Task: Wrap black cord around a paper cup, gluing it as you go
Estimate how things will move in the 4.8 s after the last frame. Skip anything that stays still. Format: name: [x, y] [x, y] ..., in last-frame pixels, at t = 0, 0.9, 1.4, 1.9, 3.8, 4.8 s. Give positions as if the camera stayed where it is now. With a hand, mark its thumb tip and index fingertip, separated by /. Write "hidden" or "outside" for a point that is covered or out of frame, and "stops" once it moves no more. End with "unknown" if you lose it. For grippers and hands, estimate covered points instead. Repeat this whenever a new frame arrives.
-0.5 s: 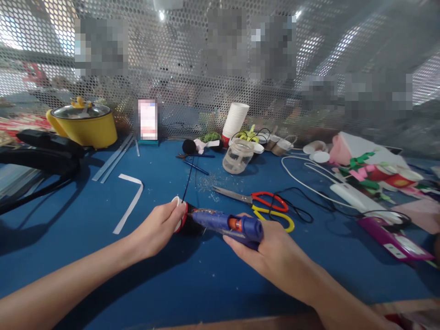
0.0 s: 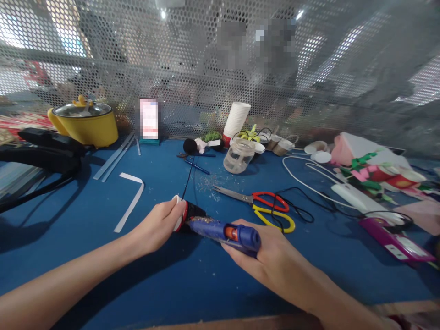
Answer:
paper cup wrapped in black cord: [188, 215] [192, 220] [192, 222] [191, 222] [194, 219] [201, 229]
blue hot glue gun: [227, 233] [233, 214] [236, 218] [235, 217] [255, 142] [255, 142]
black cord: [187, 183] [187, 183] [187, 183] [187, 183] [191, 181] [200, 192]
left hand: [186, 198]/[179, 219] [189, 205]/[185, 223] [189, 204]/[183, 222] [189, 203]/[185, 222] [191, 208]/[185, 224] [193, 211]/[193, 229]
right hand: [227, 241]/[232, 248] [229, 227]/[238, 237] [230, 228]/[238, 237] [231, 231]/[236, 239] [185, 187]/[192, 202] [195, 181]/[199, 192]

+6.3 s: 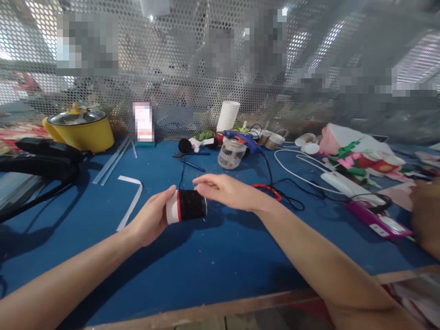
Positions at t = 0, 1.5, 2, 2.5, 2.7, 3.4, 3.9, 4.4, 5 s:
paper cup wrapped in black cord: [186, 205] [191, 213] [189, 216] [188, 212] [187, 211] [185, 211] [182, 213] [182, 211] [182, 209]
blue hot glue gun: [242, 139] [242, 139] [242, 139] [241, 136] [244, 125] [224, 191] [217, 213] [217, 220] [216, 220]
left hand: [180, 186]/[188, 196] [190, 198]/[194, 207] [185, 196]/[189, 212] unknown
right hand: [194, 188]/[191, 187] [194, 230]/[183, 195] [226, 165]/[221, 166] [240, 140]/[243, 147] [242, 138]/[244, 142] [222, 208]/[218, 209] [216, 223]/[218, 226] [217, 227]/[220, 231] [219, 229]/[224, 235]

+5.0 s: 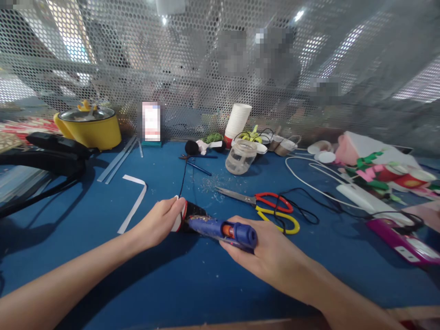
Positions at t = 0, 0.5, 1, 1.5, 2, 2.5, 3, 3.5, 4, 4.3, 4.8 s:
paper cup wrapped in black cord: [187, 214] [191, 221] [193, 220] [194, 220] [193, 221] [190, 215] [194, 221] [196, 220] [190, 218] [190, 215] [197, 221]
blue hot glue gun: [224, 230] [230, 216] [232, 212] [235, 209] [233, 217] [225, 230] [235, 208] [233, 206] [229, 224] [226, 229] [234, 207]
left hand: [187, 198]/[183, 217] [187, 200]/[183, 222] [188, 203]/[181, 224] [188, 205]/[178, 224] [189, 203]/[180, 223] [187, 199]/[185, 219] [189, 205]/[179, 224] [190, 206]/[182, 224] [188, 200]/[183, 219] [187, 199]/[187, 218] [190, 205]/[184, 223]
right hand: [226, 239]/[232, 247] [227, 228]/[236, 234] [228, 224]/[234, 230] [229, 223]/[238, 232] [230, 228]/[241, 238] [228, 240]/[237, 249] [228, 223]/[239, 234] [228, 221]/[236, 231] [228, 235]/[242, 246] [228, 240]/[239, 249] [228, 222]/[239, 231]

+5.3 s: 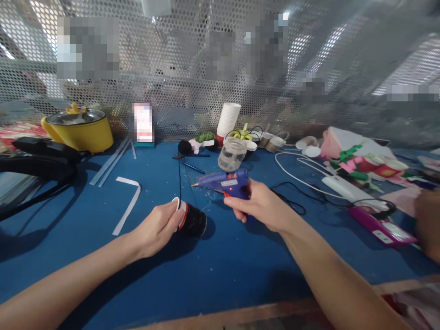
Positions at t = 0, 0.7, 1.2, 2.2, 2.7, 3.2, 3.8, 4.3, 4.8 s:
paper cup wrapped in black cord: [190, 219] [188, 218] [191, 220] [194, 226] [196, 226] [195, 228] [176, 200] hidden hidden
blue hot glue gun: [227, 183] [243, 142] stops
black cord: [180, 183] [180, 183] [180, 186] [194, 193] [193, 195] [183, 189] [177, 180] stops
left hand: [184, 208]/[177, 225] [182, 206]/[175, 222] [185, 210]/[178, 226] [188, 205]/[182, 225] [186, 209]/[180, 230] [185, 219]/[183, 238] [163, 187]/[168, 200] unknown
right hand: [224, 199]/[228, 197] [240, 137]/[240, 148] [181, 183]/[184, 201] [190, 177]/[192, 188] [187, 184]/[190, 195] [181, 195]/[184, 205] [202, 209]/[197, 218] [213, 202]/[216, 198] [219, 205]/[218, 217]

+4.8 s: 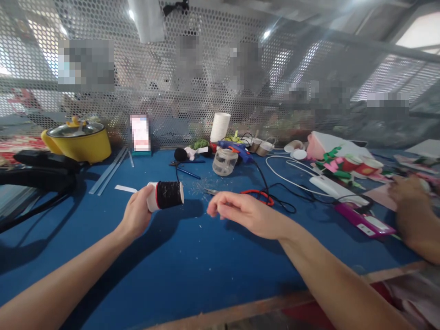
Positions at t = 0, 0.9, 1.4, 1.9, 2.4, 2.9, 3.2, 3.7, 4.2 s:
blue hot glue gun: [235, 148] [235, 148] [235, 148] [237, 148] [241, 134] [216, 202] [218, 210] [215, 218] [214, 225]
right hand: [215, 206]/[215, 218] [194, 229]/[191, 205] [200, 216]/[200, 204] [244, 141]/[247, 152] [231, 149]/[233, 149] [213, 214]/[216, 222] [212, 224]/[218, 232] [211, 230]/[218, 235] [211, 235]/[213, 233]

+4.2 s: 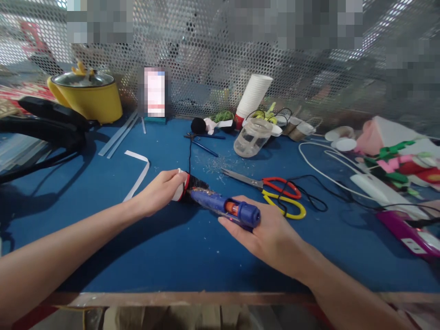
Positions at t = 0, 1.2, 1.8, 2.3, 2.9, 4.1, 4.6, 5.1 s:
paper cup wrapped in black cord: [189, 187] [194, 190] [195, 192] [192, 189] [198, 194] [194, 195] [192, 189] [197, 192]
blue hot glue gun: [228, 207] [238, 195] [242, 195] [234, 205] [243, 189] [241, 198] [230, 209] [246, 185]
left hand: [188, 173]/[189, 187] [193, 176]/[195, 190] [193, 179]/[195, 192] [192, 174]/[191, 191] [192, 181]/[196, 193] [191, 180]/[192, 194] [192, 175]/[191, 191] [191, 182]/[185, 198]
right hand: [223, 218]/[225, 215] [229, 209]/[241, 218] [231, 208]/[236, 214] [228, 218]/[235, 221] [233, 204]/[235, 209] [231, 211]/[240, 220] [228, 219]/[235, 226] [237, 202]/[243, 210]

